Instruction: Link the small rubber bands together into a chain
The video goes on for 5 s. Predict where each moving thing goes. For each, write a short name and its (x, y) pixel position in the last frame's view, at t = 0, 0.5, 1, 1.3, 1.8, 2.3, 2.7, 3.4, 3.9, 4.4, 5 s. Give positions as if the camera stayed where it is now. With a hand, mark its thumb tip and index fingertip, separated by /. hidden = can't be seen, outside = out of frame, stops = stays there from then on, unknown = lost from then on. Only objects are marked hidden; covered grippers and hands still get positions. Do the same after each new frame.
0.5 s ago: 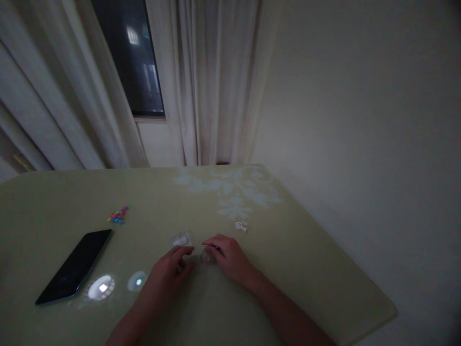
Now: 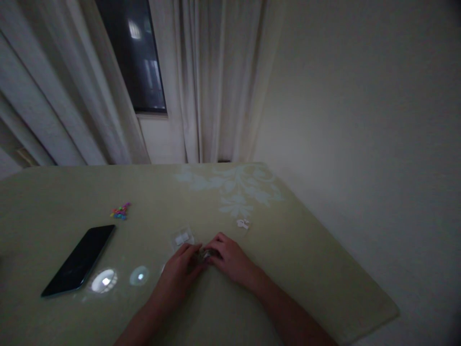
small clear plastic box: (183, 238) (183, 238) (183, 238) (183, 238) (183, 238) (183, 238) (185, 240) (193, 246) (185, 243) stops
pile of pastel rubber bands: (205, 256) (208, 257) (207, 255) (207, 254) (211, 255) (205, 254) (211, 253) (216, 249) (216, 247) (219, 244) (219, 244)
left hand: (203, 262)/(206, 249) (197, 259)/(202, 247) (204, 264)/(206, 245) (203, 258)/(208, 247) (202, 259)/(207, 245) (200, 255)/(205, 248) (189, 248)/(193, 237) (192, 258)/(196, 256) (185, 252)/(185, 251) (201, 264)/(207, 264) (205, 267)/(212, 267)
right hand: (208, 259)/(204, 253) (212, 245)/(205, 240) (207, 264)/(203, 244) (204, 253)/(202, 251) (210, 241)/(206, 232) (206, 246)/(201, 246) (209, 251)/(208, 235) (216, 241)/(209, 237) (213, 247)/(209, 247) (227, 234)/(221, 230) (228, 248)/(226, 249)

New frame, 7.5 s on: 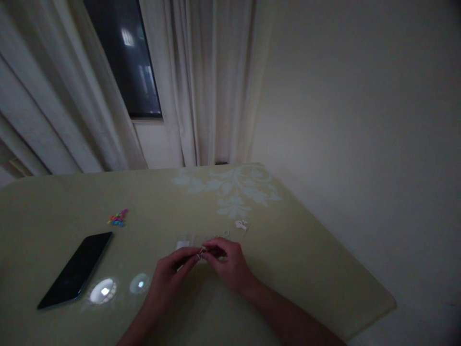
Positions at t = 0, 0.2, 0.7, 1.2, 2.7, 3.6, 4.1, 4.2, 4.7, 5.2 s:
bunch of lilac rubber bands: (201, 254) (201, 253) (201, 255) (199, 256) (191, 254) (190, 252) (194, 257) (196, 261) (196, 258) (196, 255)
left hand: (198, 257)/(201, 252) (196, 255)/(200, 251) (200, 258)/(202, 256) (198, 258)/(202, 252) (191, 254)/(192, 251) (191, 252)/(191, 250) (192, 258)/(196, 255) (194, 262)/(198, 258) (196, 256)/(197, 255) (196, 254)/(197, 254)
right hand: (202, 255)/(201, 247) (203, 257)/(197, 248) (201, 255)/(201, 250) (200, 256)/(201, 256) (198, 295)/(202, 285) (196, 291)/(196, 283) (203, 272)/(204, 270) (204, 264)/(207, 265) (206, 248)/(206, 250) (206, 248)/(206, 247)

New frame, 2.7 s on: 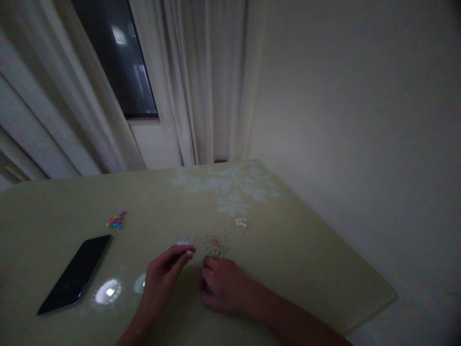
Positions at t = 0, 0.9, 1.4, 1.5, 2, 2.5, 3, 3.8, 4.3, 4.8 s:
bunch of lilac rubber bands: (190, 254) (190, 252) (194, 257) (196, 261) (195, 257) (196, 254) (195, 253) (201, 256) (197, 255) (196, 255)
right hand: (199, 293)/(203, 284) (197, 290)/(197, 282) (203, 271)/(205, 269) (204, 263)/(207, 264) (205, 247)/(206, 249) (207, 247)/(207, 245) (213, 243)/(213, 243) (206, 253)/(205, 251) (222, 228)/(220, 230) (221, 241)/(221, 241)

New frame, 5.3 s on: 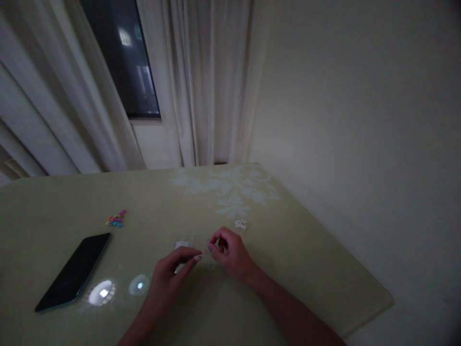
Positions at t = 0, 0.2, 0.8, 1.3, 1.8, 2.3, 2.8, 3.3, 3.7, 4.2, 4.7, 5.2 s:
small clear plastic box: (183, 243) (183, 243) (183, 243) (183, 243) (183, 243) (183, 243) (183, 243) (196, 252) (202, 253) (199, 252) (186, 249) (189, 245)
bunch of lilac rubber bands: (198, 258) (199, 256) (200, 258) (199, 257) (197, 256) (198, 255) (200, 251) (203, 245) (208, 249) (203, 250) (191, 242) (194, 241)
left hand: (196, 257)/(199, 255) (195, 258)/(198, 254) (200, 257)/(202, 253) (198, 258)/(199, 256) (198, 255)/(197, 254) (199, 255)/(200, 252) (198, 254)/(201, 247) (195, 259)/(193, 235) (196, 262)/(201, 239) (198, 260)/(199, 240) (189, 253)/(182, 236) (202, 271)/(210, 268)
right hand: (211, 247)/(211, 245) (207, 253)/(207, 250) (203, 254)/(204, 253) (199, 258)/(200, 251) (214, 245)/(211, 244) (197, 261)/(198, 257) (203, 256)/(204, 257) (203, 246)/(205, 248) (208, 250)/(209, 250) (204, 251)/(205, 251) (219, 247)/(218, 248) (224, 247)/(224, 246)

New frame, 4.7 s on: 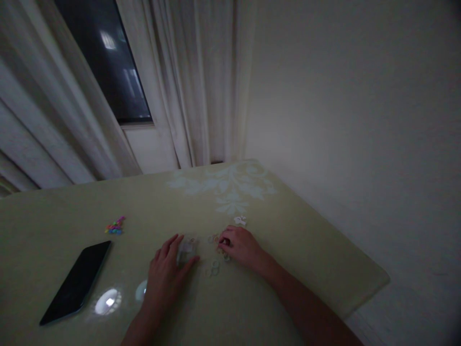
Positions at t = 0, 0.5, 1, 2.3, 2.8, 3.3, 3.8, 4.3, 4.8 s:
bunch of yellow rubber bands: hidden hidden hidden (204, 254) (198, 254) (196, 254) (198, 252) (197, 255) (194, 253)
left hand: (192, 253)/(183, 237) (206, 269)/(213, 265) (200, 268)/(207, 267) (197, 259)/(204, 253) (197, 257)/(200, 254) (195, 257)/(197, 253) (198, 257)/(198, 253) (196, 258)/(198, 249) (196, 254)/(194, 251)
right hand: (220, 244)/(220, 245) (226, 243)/(226, 243) (223, 250)/(221, 250) (206, 256)/(207, 256) (212, 242)/(209, 241) (214, 239)/(214, 237) (216, 236)/(215, 235) (198, 259)/(200, 257) (220, 230)/(219, 229)

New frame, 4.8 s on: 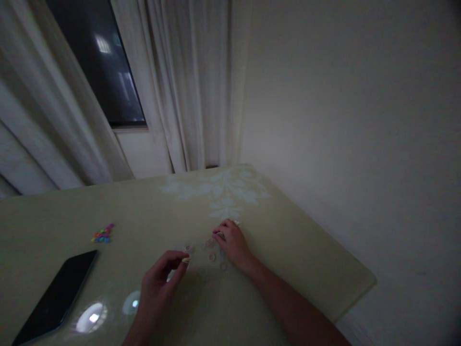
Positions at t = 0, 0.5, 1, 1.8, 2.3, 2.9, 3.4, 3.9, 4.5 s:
bunch of yellow rubber bands: (186, 259) (188, 261) (192, 261) (190, 263) (189, 262) (188, 262) (189, 263) (181, 264) (173, 265)
left hand: (188, 261)/(186, 258) (187, 260)/(188, 256) (189, 263)/(191, 260) (189, 263)/(191, 260) (190, 261)/(191, 259) (188, 263)/(190, 260) (189, 263)/(191, 262) (173, 259)/(180, 255) (163, 270)/(176, 257)
right hand: (214, 235)/(212, 234) (213, 239)/(213, 241) (196, 258)/(197, 259) (191, 260)/(195, 260) (190, 261)/(194, 259) (190, 264)/(195, 262) (194, 260)/(197, 261) (208, 238)/(209, 243) (215, 237)/(213, 237)

